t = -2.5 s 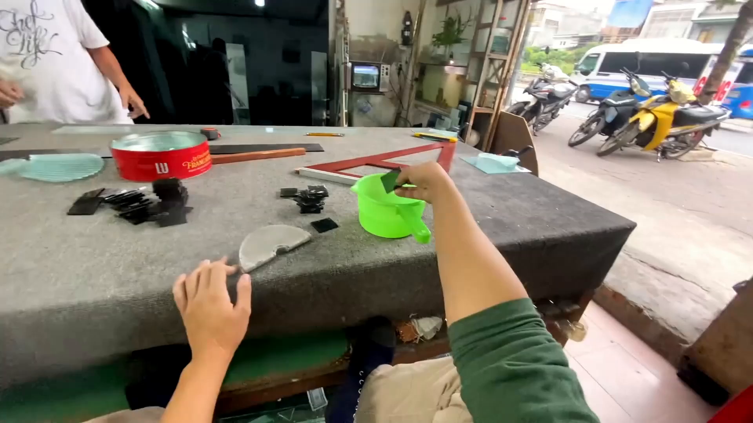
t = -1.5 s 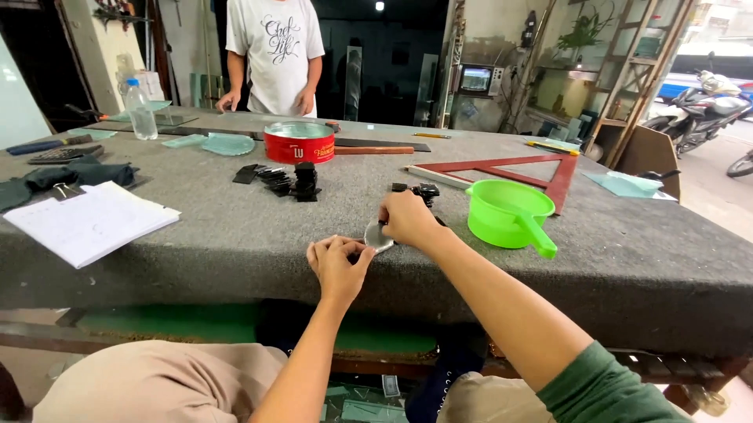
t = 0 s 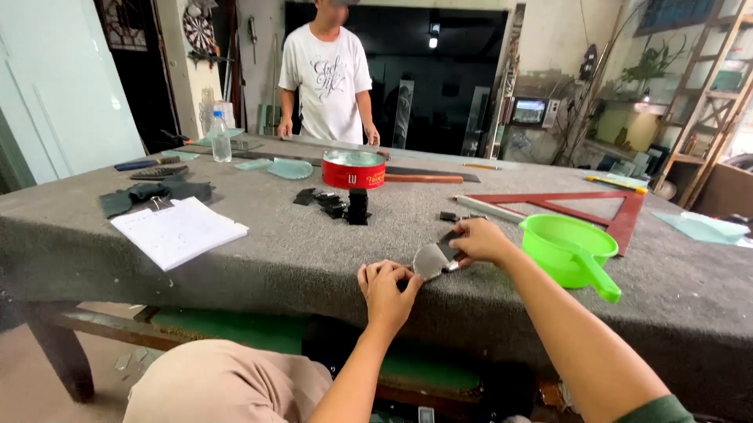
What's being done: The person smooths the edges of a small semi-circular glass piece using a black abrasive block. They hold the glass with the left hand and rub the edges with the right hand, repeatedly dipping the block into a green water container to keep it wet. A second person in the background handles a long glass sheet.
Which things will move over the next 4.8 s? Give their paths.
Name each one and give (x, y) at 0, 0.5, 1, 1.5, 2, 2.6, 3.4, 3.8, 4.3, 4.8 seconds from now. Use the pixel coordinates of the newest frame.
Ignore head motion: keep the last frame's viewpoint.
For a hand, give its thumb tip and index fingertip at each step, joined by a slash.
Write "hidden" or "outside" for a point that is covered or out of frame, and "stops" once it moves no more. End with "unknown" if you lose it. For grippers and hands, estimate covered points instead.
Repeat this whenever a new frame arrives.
small black rectangular piece: (449, 244) (442, 251) (440, 249) (443, 249) (458, 241) (441, 248) (428, 256) (424, 258) (435, 250) (422, 256)
right hand: (453, 245)/(451, 236) (445, 250)/(450, 242) (443, 250)/(447, 240) (445, 250)/(450, 243) (459, 244)/(464, 237) (445, 247)/(446, 241) (441, 262)/(438, 263) (430, 264)/(426, 264) (440, 249)/(440, 246) (432, 262)/(431, 262)

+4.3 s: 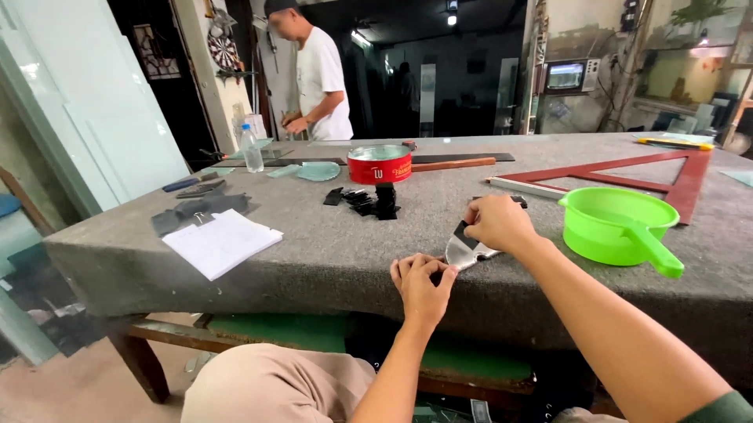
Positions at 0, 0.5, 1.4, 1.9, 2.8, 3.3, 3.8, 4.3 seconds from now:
small black rectangular piece: (466, 234) (454, 241) (465, 241) (463, 243) (459, 237) (450, 237) (452, 241) (480, 229)
right hand: (471, 233)/(471, 229) (464, 246)/(464, 246) (476, 247)/(473, 248) (473, 246)/(467, 247) (467, 242)/(462, 240) (459, 243)/(454, 241) (458, 237)/(453, 232) (485, 230)/(489, 219)

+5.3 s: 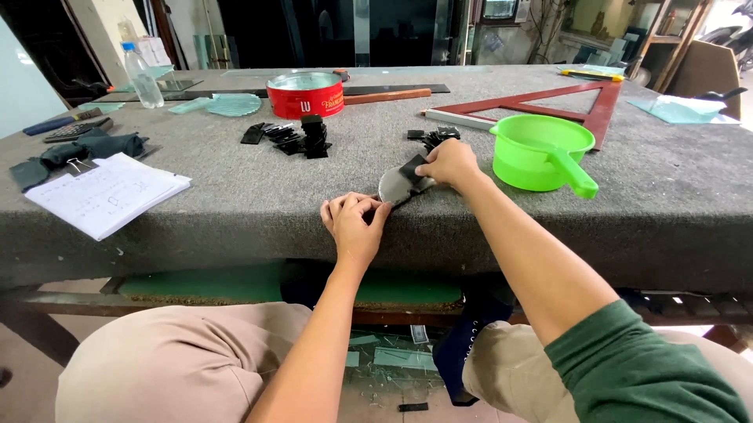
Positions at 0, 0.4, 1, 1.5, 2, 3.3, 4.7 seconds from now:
small black rectangular piece: (414, 169) (413, 169) (419, 169) (405, 176) (412, 167) hidden (389, 176)
right hand: (420, 168)/(429, 159) (415, 172)/(424, 163) (421, 168)/(435, 167) (406, 171)/(419, 167) (419, 168)/(424, 163) (405, 179)/(404, 181) (405, 182)/(406, 180)

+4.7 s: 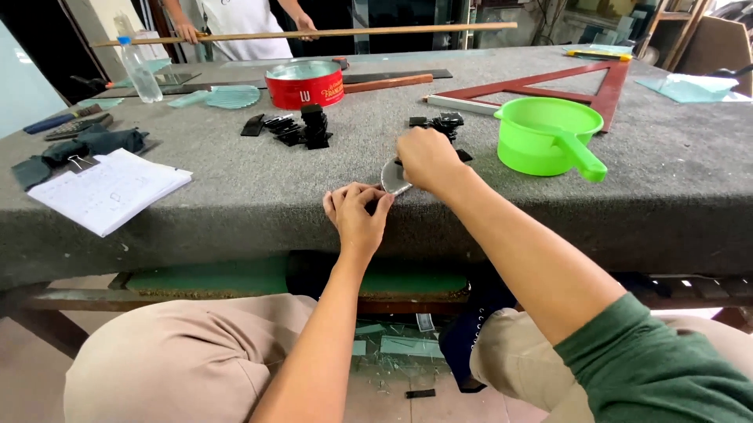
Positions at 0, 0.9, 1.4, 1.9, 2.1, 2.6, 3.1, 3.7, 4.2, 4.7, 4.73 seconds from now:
small black rectangular piece: (399, 162) (398, 160) (429, 158) (429, 157) (427, 157) (426, 138) (433, 137) (426, 162) stops
left hand: (389, 195)/(386, 202) (393, 197)/(390, 202) (397, 195)/(394, 202) stops
right hand: (415, 168)/(416, 166) (409, 157)/(411, 157) (435, 157)/(441, 157) (431, 155)/(448, 151) (436, 150)/(443, 150) (425, 149)/(430, 142) (427, 143)/(430, 137) (427, 156)/(432, 149) stops

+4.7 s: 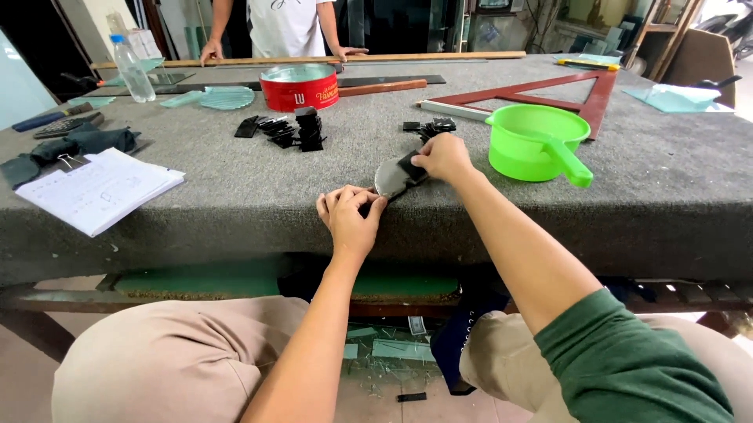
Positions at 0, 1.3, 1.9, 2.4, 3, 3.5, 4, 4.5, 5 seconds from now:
small black rectangular piece: (412, 165) (420, 152) (387, 167) (377, 173) (383, 171) (387, 174) (397, 170) (395, 168) (392, 175)
right hand: (409, 162)/(414, 156) (423, 152)/(425, 146) (398, 167)/(396, 169) (389, 175)/(388, 176) (394, 172)/(390, 174) (397, 176)/(392, 175) (403, 171)/(398, 173) (399, 169)/(401, 163) (396, 170)/(399, 162)

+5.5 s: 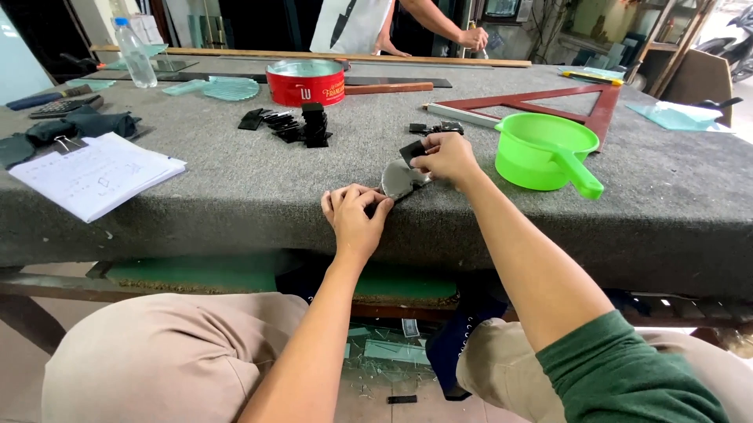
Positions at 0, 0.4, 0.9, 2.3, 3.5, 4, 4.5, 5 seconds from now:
small black rectangular piece: (413, 153) (401, 172) (400, 174) (408, 169) (398, 177) (398, 171) (420, 160) (424, 164)
right hand: (416, 164)/(416, 153) (404, 174)/(406, 164) (406, 178)/(409, 164) (419, 172)/(418, 173) (409, 183)/(406, 181) (410, 181)/(408, 178) (431, 159)/(432, 155) (433, 161)/(437, 160)

